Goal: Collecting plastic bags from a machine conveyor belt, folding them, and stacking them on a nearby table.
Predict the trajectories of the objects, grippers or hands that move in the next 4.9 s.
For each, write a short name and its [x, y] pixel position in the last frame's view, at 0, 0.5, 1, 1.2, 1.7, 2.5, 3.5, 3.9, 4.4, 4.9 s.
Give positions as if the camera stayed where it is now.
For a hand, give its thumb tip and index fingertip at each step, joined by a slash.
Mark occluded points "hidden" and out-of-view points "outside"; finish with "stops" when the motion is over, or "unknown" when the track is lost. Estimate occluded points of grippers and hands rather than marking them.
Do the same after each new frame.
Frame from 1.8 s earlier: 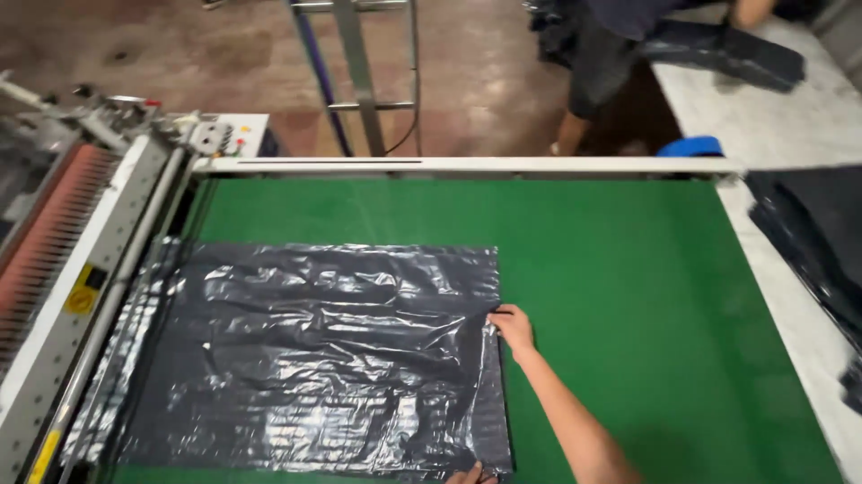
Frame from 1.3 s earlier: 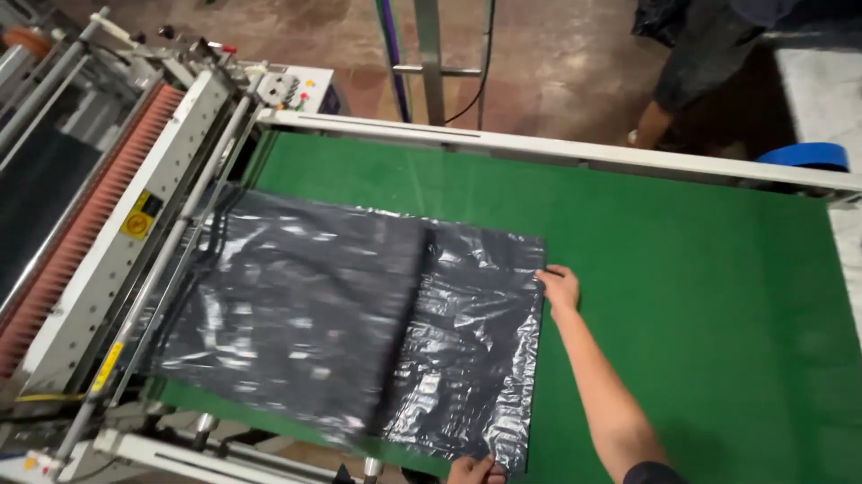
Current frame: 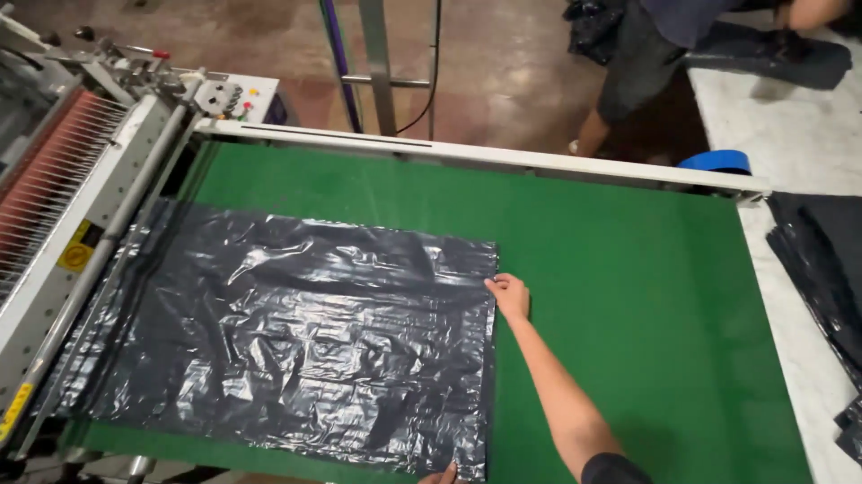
black plastic bag: [296, 336] [269, 361] outside outside outside hidden hidden hidden hidden hidden
black plastic bag: hidden hidden [178, 368] [178, 368] [253, 357] [273, 360] hidden hidden hidden hidden
black plastic bag: hidden hidden hidden hidden hidden hidden [300, 334] [307, 345] [307, 345] [298, 352]
left hand: [469, 448]/[458, 461] [405, 471]/outside outside/[361, 467] outside/[372, 452] [382, 432]/[377, 459] [462, 442]/[444, 482] outside/[375, 463] [407, 447]/[402, 467] [421, 450]/[427, 464] [410, 460]/[423, 478]
right hand: [486, 280]/[494, 279] [473, 284]/[487, 295] [464, 302]/[440, 312] [485, 296]/[451, 307] [418, 279]/[439, 283] [474, 275]/[487, 274] [505, 257]/[477, 283] [469, 278]/[476, 279] [484, 274]/[488, 274] [482, 279]/[506, 269]

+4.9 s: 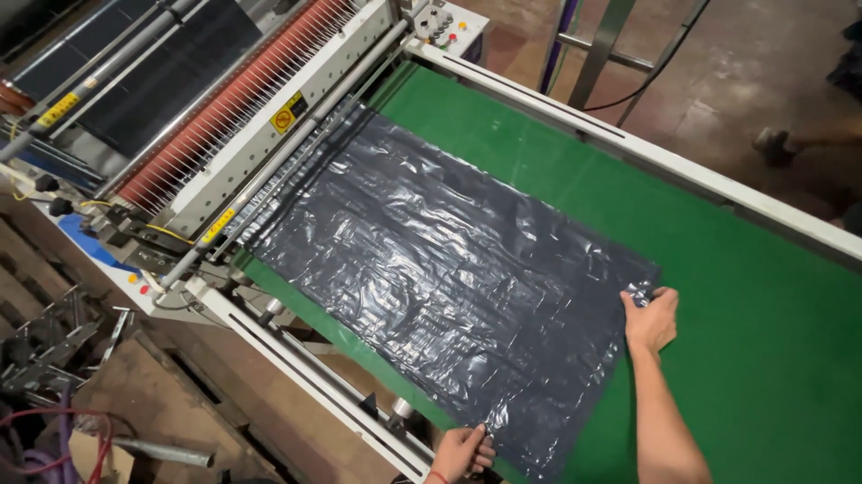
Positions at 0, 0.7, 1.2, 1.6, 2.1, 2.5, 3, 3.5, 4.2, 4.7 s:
black plastic bag: [444, 282] [555, 352] [555, 352] [555, 352] hidden hidden hidden hidden hidden hidden
black plastic bag: hidden [382, 252] [401, 250] [424, 266] [444, 288] [448, 284] [542, 352] hidden hidden hidden
black plastic bag: hidden hidden hidden hidden hidden hidden [393, 252] [421, 272] [437, 283] [439, 284]
left hand: [483, 422]/[489, 445] [410, 379]/[435, 371] [441, 357]/[453, 351] [518, 386]/[513, 374] [519, 431]/[517, 432] [498, 428]/[481, 445] [392, 416]/[426, 416] [412, 390]/[416, 389] [518, 473]/[522, 446] [501, 455]/[499, 478]
right hand: [624, 293]/[657, 295] [589, 282]/[563, 285] [542, 265]/[516, 275] [578, 288]/[581, 283] [619, 304]/[618, 310] [625, 322]/[625, 329] [604, 309]/[572, 313] [575, 302]/[585, 291] [635, 277]/[649, 270] [617, 261]/[638, 253]

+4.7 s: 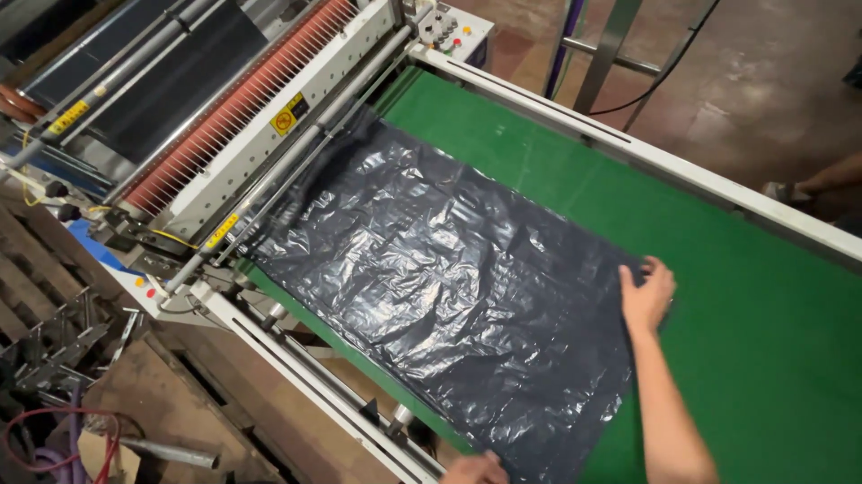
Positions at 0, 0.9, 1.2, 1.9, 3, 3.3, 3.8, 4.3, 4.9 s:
left hand: [503, 463]/outside [469, 404]/[485, 412] [494, 433]/[483, 447] [489, 429]/[492, 462] [486, 414]/[489, 423] [505, 441]/[481, 448] [500, 448]/[489, 465] [388, 386]/[428, 386] [406, 397]/[430, 410]
right hand: [625, 268]/[646, 261] [621, 286]/[614, 296] [623, 308]/[627, 308] [612, 309]/[625, 315] [618, 291]/[608, 292] [615, 302]/[624, 300] [622, 300]/[653, 299] [550, 282]/[546, 286] [614, 278]/[576, 279]

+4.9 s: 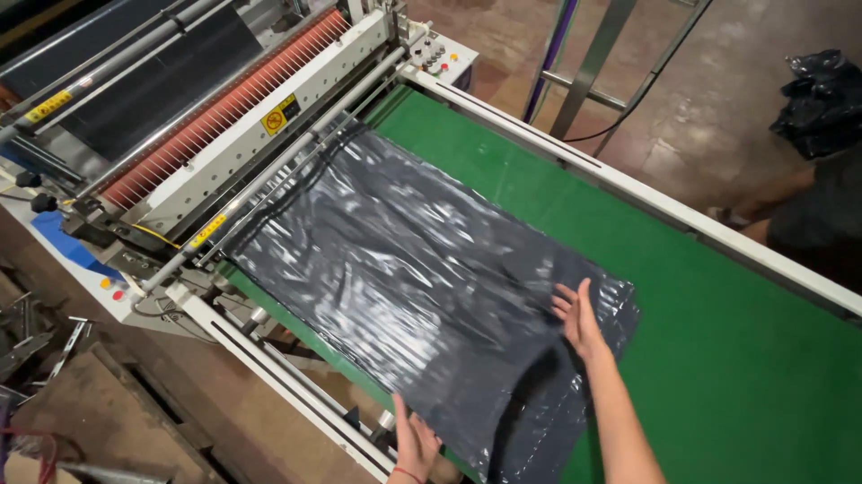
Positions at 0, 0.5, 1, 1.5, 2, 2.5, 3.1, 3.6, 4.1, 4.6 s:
black plastic bag: [411, 282] [426, 294] [430, 295] [429, 292] [429, 292] hidden hidden hidden hidden hidden
stack of black plastic bags: hidden hidden hidden hidden hidden [488, 329] [689, 446] outside outside outside
left hand: [393, 396]/[413, 412] [483, 442]/[454, 454] [478, 445]/[466, 466] [413, 402]/[441, 424] [375, 392]/[418, 382] [396, 413]/[407, 410] outside outside outside outside
right hand: [591, 283]/[554, 285] [581, 309]/[591, 308] [594, 310]/[606, 323] [543, 305]/[553, 307] [546, 292]/[531, 297] [599, 341]/[598, 342] outside outside unknown

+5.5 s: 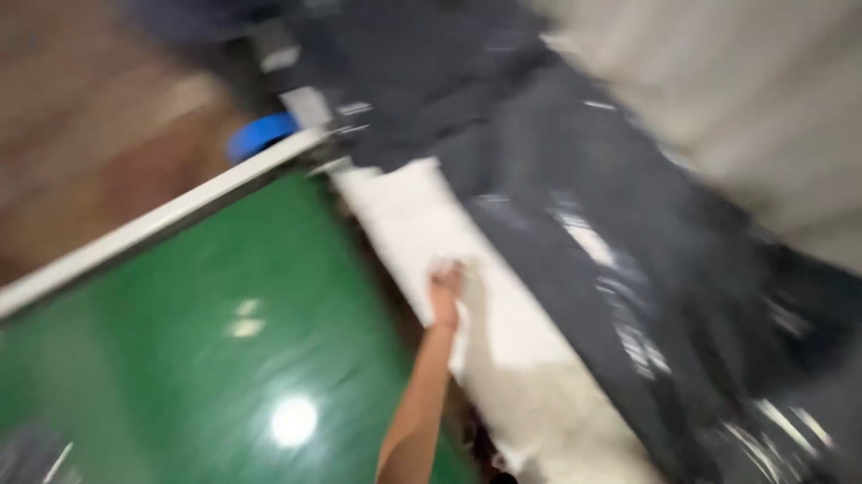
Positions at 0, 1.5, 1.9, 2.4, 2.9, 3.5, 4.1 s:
left hand: [449, 271]/[445, 258] outside outside outside outside outside outside
right hand: [690, 433]/[696, 424] [28, 455]/[41, 442] [63, 441]/[82, 430] [80, 435]/[102, 424] outside/[13, 465] [60, 437]/[92, 414] outside

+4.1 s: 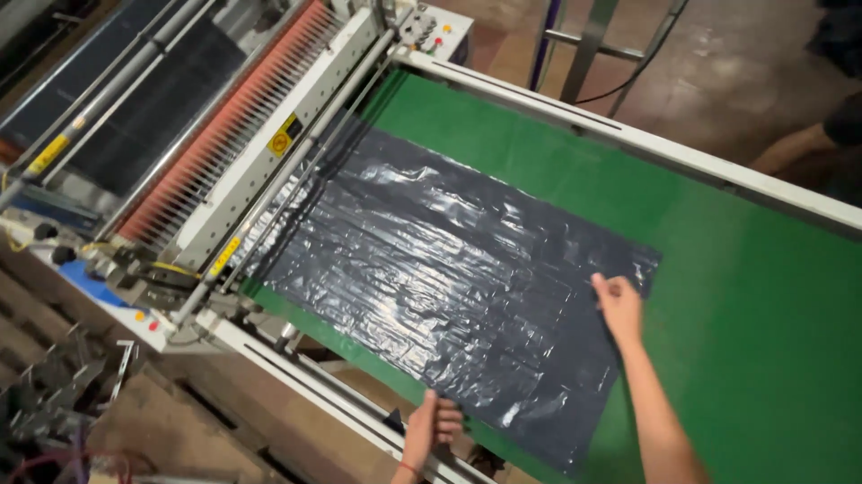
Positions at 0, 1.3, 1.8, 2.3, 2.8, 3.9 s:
black plastic bag: hidden hidden hidden hidden [393, 258] [456, 295]
left hand: [431, 391]/[457, 406] [522, 442]/[522, 418] [526, 442]/[522, 438] [491, 363]/[484, 334] [439, 400]/[453, 405] [496, 421]/[498, 438]
right hand: [596, 278]/[600, 292] [623, 311]/[630, 308] [630, 296]/[646, 296] [520, 382]/[513, 359] [571, 343]/[557, 339] [635, 293]/[641, 296]

